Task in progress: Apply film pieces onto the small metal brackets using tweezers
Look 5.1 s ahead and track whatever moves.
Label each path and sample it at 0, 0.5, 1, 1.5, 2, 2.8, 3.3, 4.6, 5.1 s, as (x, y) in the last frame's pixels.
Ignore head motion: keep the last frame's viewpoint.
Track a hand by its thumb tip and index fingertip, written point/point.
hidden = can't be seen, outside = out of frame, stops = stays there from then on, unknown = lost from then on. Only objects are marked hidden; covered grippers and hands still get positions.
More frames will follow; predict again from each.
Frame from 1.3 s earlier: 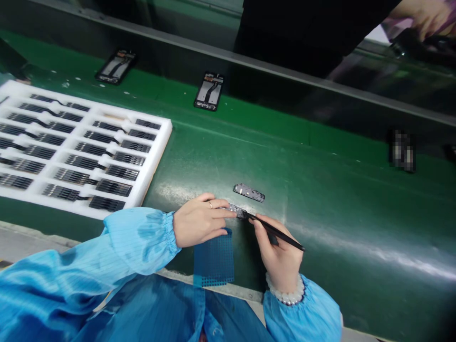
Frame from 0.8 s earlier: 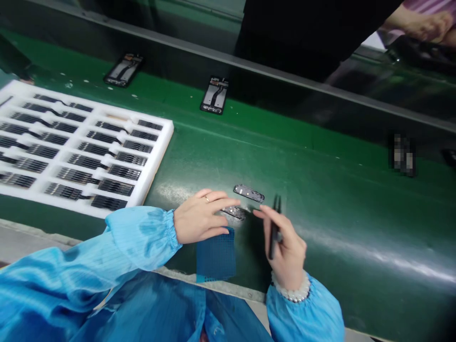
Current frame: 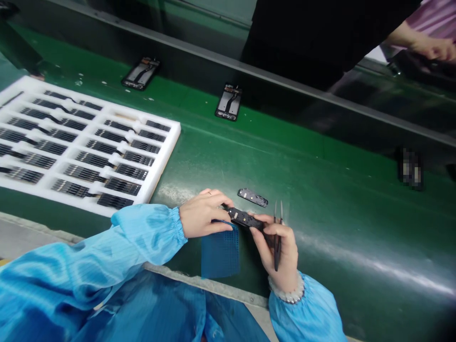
black tweezers: (278, 237) (295, 221) (294, 239) (279, 237) (270, 234) (279, 228) (281, 231) (279, 233) (278, 246)
blue film sheet: (220, 252) (217, 252) (226, 248) (222, 248) (219, 252) (214, 259) stops
small black metal bracket: (246, 219) (260, 202) (253, 197) stops
right hand: (254, 231)/(261, 233) (267, 213)/(282, 214) (278, 226)/(280, 209) (256, 232)/(255, 224) (248, 233)/(247, 223) (262, 225)/(260, 221) (262, 227)/(261, 224) (259, 229)/(257, 225) (258, 239)/(257, 231)

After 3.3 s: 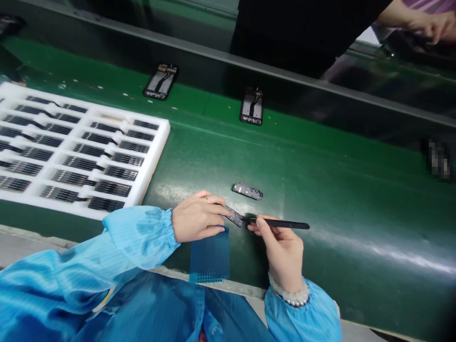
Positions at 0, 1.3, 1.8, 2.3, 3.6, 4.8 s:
black tweezers: (276, 223) (275, 225) (274, 239) (273, 234) (275, 190) (266, 235)
blue film sheet: (210, 256) (210, 256) (210, 255) (212, 257) (212, 252) (220, 243)
small black metal bracket: (234, 217) (233, 217) (234, 217) (235, 217) (245, 190) (248, 191)
left hand: (227, 227)/(220, 227) (226, 228)/(221, 228) (225, 227)/(221, 227) (226, 229)/(223, 227) (224, 224)/(223, 221) (229, 219)/(231, 215)
right hand: (258, 220)/(257, 217) (254, 223)/(253, 219) (254, 232)/(253, 224) (259, 231)/(258, 217) (257, 186)/(264, 183) (240, 231)/(239, 223)

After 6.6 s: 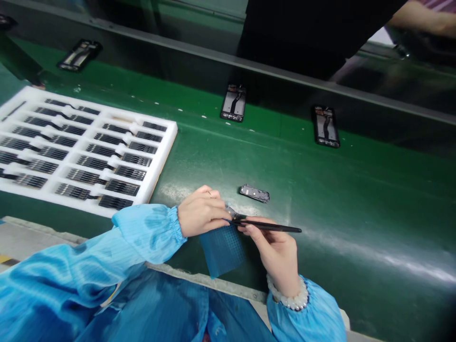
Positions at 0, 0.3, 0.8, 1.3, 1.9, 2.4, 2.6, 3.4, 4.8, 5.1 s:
black tweezers: (267, 226) (267, 227) (271, 225) (281, 225) (279, 225) (277, 235) (272, 240) (274, 241) (269, 193) (258, 198)
blue film sheet: (222, 249) (222, 249) (221, 250) (218, 258) (218, 258) (217, 258) (217, 258) (217, 258) (221, 237) (223, 241)
small black metal bracket: (234, 214) (234, 214) (233, 214) (238, 221) (238, 222) (238, 221) (238, 221) (238, 221) (263, 196) (251, 196)
left hand: (231, 223)/(230, 220) (231, 223)/(230, 221) (230, 223)/(229, 222) (231, 230)/(226, 230) (230, 230)/(226, 230) (230, 230)/(227, 229) (229, 230)/(227, 229) (230, 229)/(227, 230) (231, 213)/(232, 193) (243, 202)/(253, 182)
right hand: (247, 226)/(245, 220) (246, 226)/(244, 220) (251, 224)/(249, 219) (261, 221)/(260, 220) (260, 221)/(258, 220) (257, 231)/(255, 227) (256, 233)/(254, 227) (256, 233)/(253, 228) (258, 200)/(261, 185) (264, 200)/(252, 191)

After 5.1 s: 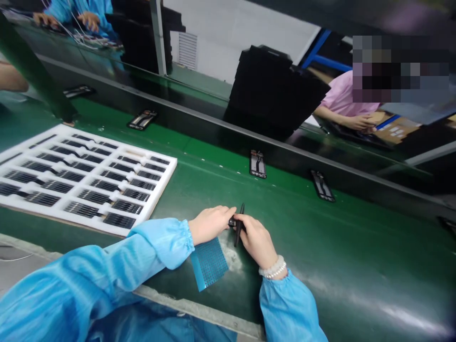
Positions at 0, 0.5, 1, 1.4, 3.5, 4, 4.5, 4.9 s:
black tweezers: (239, 225) (247, 225) (257, 234) (264, 243) hidden hidden (283, 252) (282, 257)
small black metal bracket: (234, 223) (242, 223) (252, 234) (256, 243) hidden hidden hidden hidden
small black metal bracket: hidden hidden hidden hidden hidden hidden (171, 165) (225, 215)
left hand: (227, 228)/(236, 210) (239, 223)/(237, 210) (240, 241)/(241, 233) (245, 240)/(247, 235) (134, 159)/(136, 155) (142, 161)/(143, 158) (169, 167)/(168, 164) (222, 222)/(221, 211)
right hand: (245, 227)/(235, 218) (243, 227)/(240, 220) (252, 237)/(251, 228) (259, 247)/(257, 237) unknown

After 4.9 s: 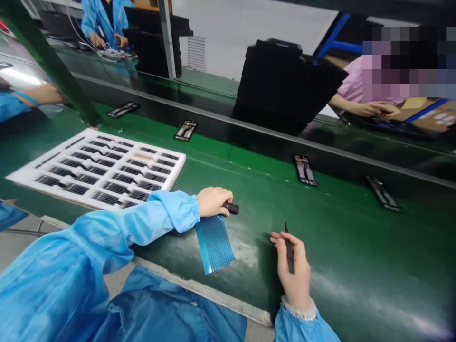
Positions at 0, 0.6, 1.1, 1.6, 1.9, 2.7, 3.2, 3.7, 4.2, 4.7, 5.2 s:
black tweezers: (289, 249) (295, 248) (240, 234) (251, 236) (251, 235) (252, 234) (262, 211) (262, 211) (262, 213) (267, 223) (249, 208)
blue film sheet: (214, 244) (214, 247) (207, 251) (213, 252) (212, 255) (211, 257) (212, 257) (212, 256) (211, 257) (212, 256) (214, 247)
left hand: (228, 215)/(228, 204) (211, 229)/(212, 216) (218, 230)/(220, 227) (219, 232)/(218, 232) (219, 234)/(217, 234) (221, 235)/(215, 234) (224, 232)/(222, 229) (223, 231)/(220, 229) (223, 232)/(221, 230) (223, 231)/(221, 230) (222, 224)/(220, 222)
right hand: (279, 242)/(280, 235) (279, 241)/(277, 232) (228, 238)/(226, 244) (237, 235)/(235, 228) (234, 237)/(231, 230) (237, 233)/(236, 229) (249, 208)/(251, 209) (249, 207)/(250, 209) (248, 210)/(249, 210) (250, 220)/(250, 214) (239, 215)/(235, 207)

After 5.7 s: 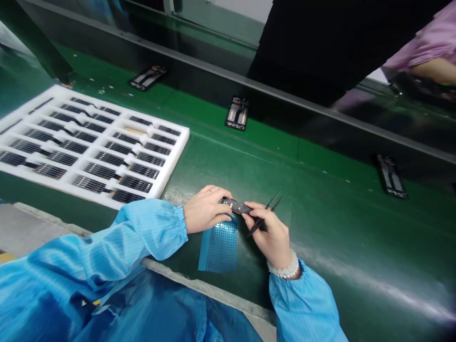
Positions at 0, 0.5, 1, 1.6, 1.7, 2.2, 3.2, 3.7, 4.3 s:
black tweezers: (264, 215) (283, 207) (280, 237) (269, 235) (269, 235) (283, 220) (279, 218) (280, 220) (275, 231)
left hand: (231, 217)/(229, 214) (233, 221)/(229, 217) (234, 223)/(228, 221) (234, 228)/(227, 225) (234, 228)/(227, 225) (233, 225)/(228, 224) stops
right hand: (247, 216)/(247, 215) (270, 207)/(270, 196) (255, 232)/(254, 221) (245, 232)/(242, 223) (246, 232)/(244, 224) (263, 215)/(261, 211) (261, 214)/(258, 210) (260, 215)/(258, 212) (258, 225)/(257, 216)

